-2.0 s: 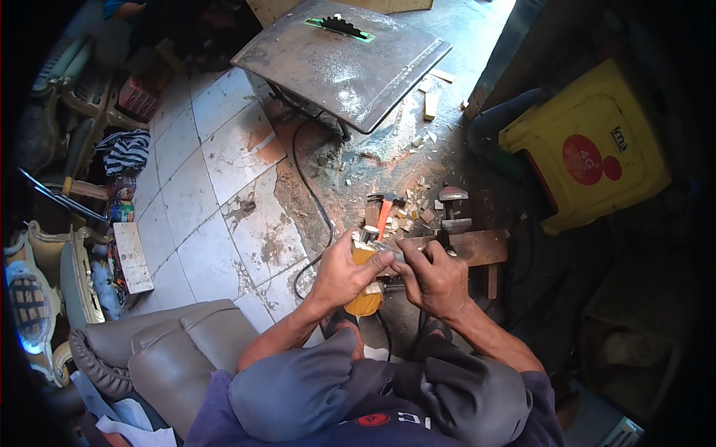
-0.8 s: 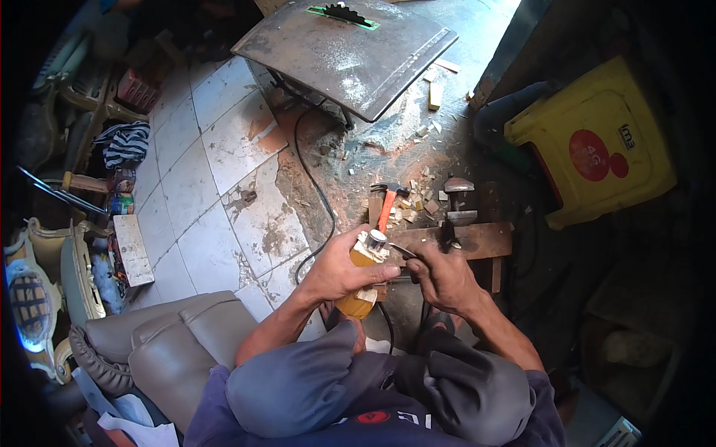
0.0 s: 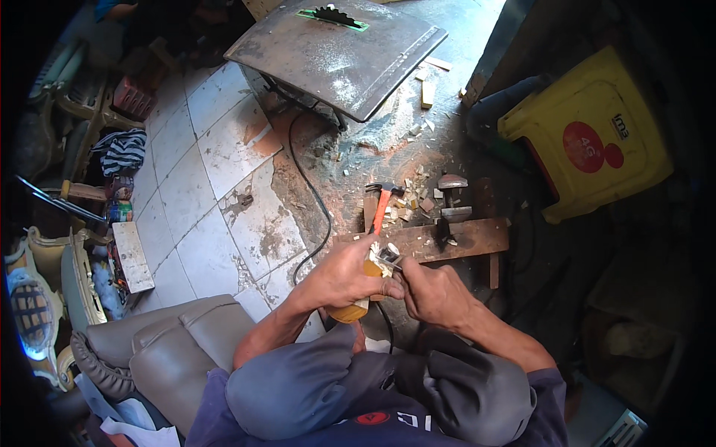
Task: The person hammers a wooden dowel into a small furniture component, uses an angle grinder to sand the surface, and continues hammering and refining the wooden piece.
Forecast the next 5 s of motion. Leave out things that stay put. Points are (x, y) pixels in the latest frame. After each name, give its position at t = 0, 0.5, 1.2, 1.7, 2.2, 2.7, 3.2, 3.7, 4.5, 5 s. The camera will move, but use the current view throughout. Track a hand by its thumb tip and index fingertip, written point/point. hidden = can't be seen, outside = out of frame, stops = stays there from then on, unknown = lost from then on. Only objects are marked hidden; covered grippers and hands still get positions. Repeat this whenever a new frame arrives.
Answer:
yellow wooden piece with round metal-collared end: (362, 286) (360, 281) (358, 291) (363, 264) (379, 259) (387, 257) (376, 245) (372, 245) (376, 238) (371, 247)
short metal carving knife: (392, 265) (395, 258) (389, 267) (412, 253) (408, 239) (414, 250) (403, 252) (390, 263) (408, 228) (394, 256)
left hand: (400, 289)/(382, 251) (396, 291)/(388, 245) (388, 299)/(397, 255) (385, 280)/(382, 239) (395, 272)/(396, 248) (367, 268)/(386, 230) (386, 265)/(382, 227) (393, 277)/(377, 225) (406, 250)/(365, 227) (403, 271)/(379, 232)
right hand: (399, 278)/(409, 273) (401, 274)/(410, 272) (395, 277)/(404, 268) (410, 268)/(413, 257) (395, 270)/(405, 221) (400, 266)/(398, 243) (407, 252)/(400, 231) (401, 268)/(393, 224) (415, 243)/(415, 222) (403, 262)/(390, 231)

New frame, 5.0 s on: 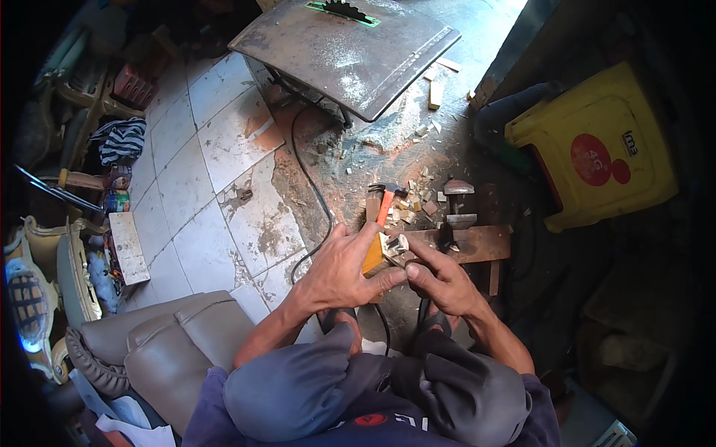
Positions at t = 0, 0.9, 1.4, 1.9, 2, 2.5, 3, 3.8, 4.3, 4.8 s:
yellow wooden piece with round metal-collared end: (374, 253) (382, 240) (376, 251) (381, 247) (381, 247) (376, 239) (381, 240) (377, 233) (364, 247) (369, 253)
short metal carving knife: (397, 263) (425, 234) (397, 256) hidden hidden hidden (402, 234) (402, 253) (409, 242) (383, 251)
left hand: (406, 280)/(382, 236) (411, 253)/(372, 233) (408, 267)/(370, 240) (416, 265)/(375, 231) (415, 268)/(374, 233) (394, 253)/(373, 223) (389, 251)/(374, 214) (379, 250)/(369, 206) (384, 261)/(361, 233) (378, 267)/(360, 249)
right hand: (406, 270)/(394, 236) (423, 248)/(421, 226) (407, 263)/(402, 232) (413, 259)/(405, 227) (412, 260)/(402, 236) (413, 247)/(411, 220) (406, 249)/(411, 231) (412, 254)/(411, 237) (409, 257)/(412, 241) (392, 265)/(400, 262)

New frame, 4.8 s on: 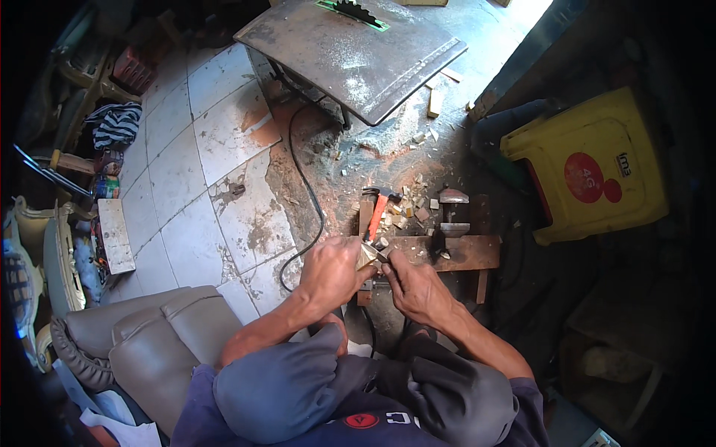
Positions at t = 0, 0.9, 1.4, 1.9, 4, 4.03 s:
yellow wooden piece with round metal-collared end: (364, 256) (365, 249) (360, 262) (356, 282) (338, 202) (336, 201)
claw hammer with orange handle: (378, 209) (378, 209) (378, 209) (378, 209) (373, 175) (368, 181)
short metal carving knife: (378, 255) (382, 258) (406, 246) (381, 263) hidden hidden
left hand: (372, 270)/(355, 251) (373, 264)/(360, 241) (385, 267)/(374, 252) (382, 286)/(370, 265) (351, 203)/(337, 190) (348, 202)/(335, 190)
right hand: (386, 269)/(394, 267) (392, 268)/(388, 252) (409, 256)/(406, 244) (396, 278)/(405, 269) (362, 227)/(369, 211) (359, 229)/(366, 214)

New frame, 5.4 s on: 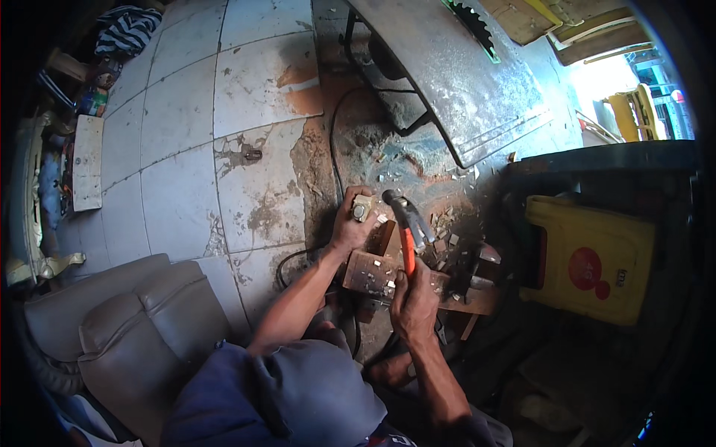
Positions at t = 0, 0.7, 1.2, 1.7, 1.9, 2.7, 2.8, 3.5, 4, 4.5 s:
yellow wooden piece with round metal-collared end: (362, 209) (363, 201) (365, 198) (365, 193) (364, 203) (362, 196) (359, 193) (368, 212) (406, 226) (407, 221)
claw hammer with orange handle: (407, 240) (392, 229) (430, 248) (406, 229) (394, 229) (405, 251) (386, 224) (407, 220) (461, 255) (509, 280)
left hand: (375, 211)/(370, 194) (379, 204)/(373, 189) (377, 204)/(368, 186) (377, 199)/(367, 181) (378, 201)/(368, 184) (376, 203)/(367, 185) (376, 200)/(366, 183) (381, 202)/(381, 189) (420, 237)/(404, 202) (416, 229)/(404, 206)
right hand: (401, 272)/(412, 254) (391, 266)/(400, 251) (400, 267)/(417, 245) (398, 263)/(410, 248) (392, 264)/(407, 241) (392, 263)/(393, 260) (386, 254)/(394, 258) (405, 253)/(410, 246) (443, 285)/(453, 275) (472, 297)/(480, 281)

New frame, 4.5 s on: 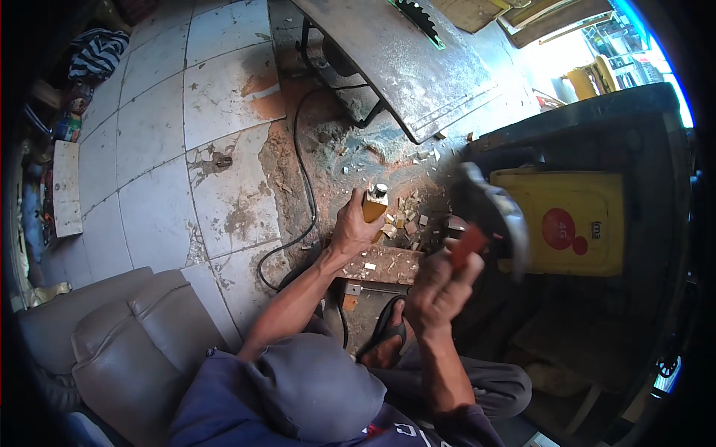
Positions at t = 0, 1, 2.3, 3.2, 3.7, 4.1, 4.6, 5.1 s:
yellow wooden piece with round metal-collared end: (375, 208) (371, 207) (394, 220) (394, 223) (388, 215) stops
claw hammer with orange handle: (475, 237) (438, 214) (509, 254) (456, 234) (563, 253) (559, 269) (428, 239) (528, 210)
left hand: (384, 215)/(369, 195) (378, 214)/(361, 198) (392, 231)/(386, 216) (392, 231)/(384, 208) (397, 228)/(380, 204) stops
right hand: (442, 258)/(448, 243) (426, 245)/(427, 235) (456, 261)/(454, 251) (442, 260)/(439, 265) (512, 278)/(505, 260) (496, 274)/(488, 257) (425, 265)/(431, 272) (491, 247)/(480, 253)

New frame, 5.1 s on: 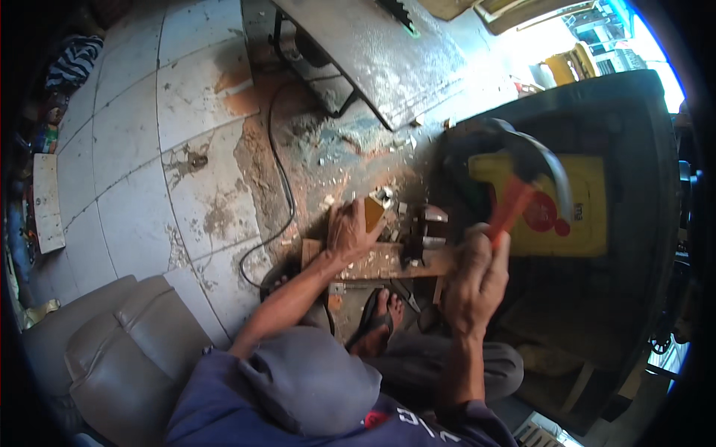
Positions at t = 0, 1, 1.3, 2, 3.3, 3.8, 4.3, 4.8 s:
yellow wooden piece with round metal-collared end: (374, 211) (360, 207) (358, 200) (359, 208) (378, 259) (360, 264) (362, 279) (354, 284)
claw hammer with orange handle: (514, 201) (533, 223) (503, 185) (415, 224) (448, 287) stops
long flat metal file: hidden hidden hidden hidden hidden (461, 276) (398, 232) (374, 238)
left hand: (382, 224)/(363, 197) (364, 214)/(350, 197) (362, 210)/(348, 183) (362, 227)/(349, 207) (386, 275)/(379, 243) (379, 274)/(363, 238) (390, 274)/(380, 255) (374, 269)/(370, 264)
right hand: (477, 239)/(466, 245) (475, 248)/(461, 239) (467, 229)/(448, 233) (404, 261)/(404, 264) (439, 298)/(444, 291) (448, 301)/(447, 310) (423, 271)/(422, 254) (405, 269)/(408, 260)

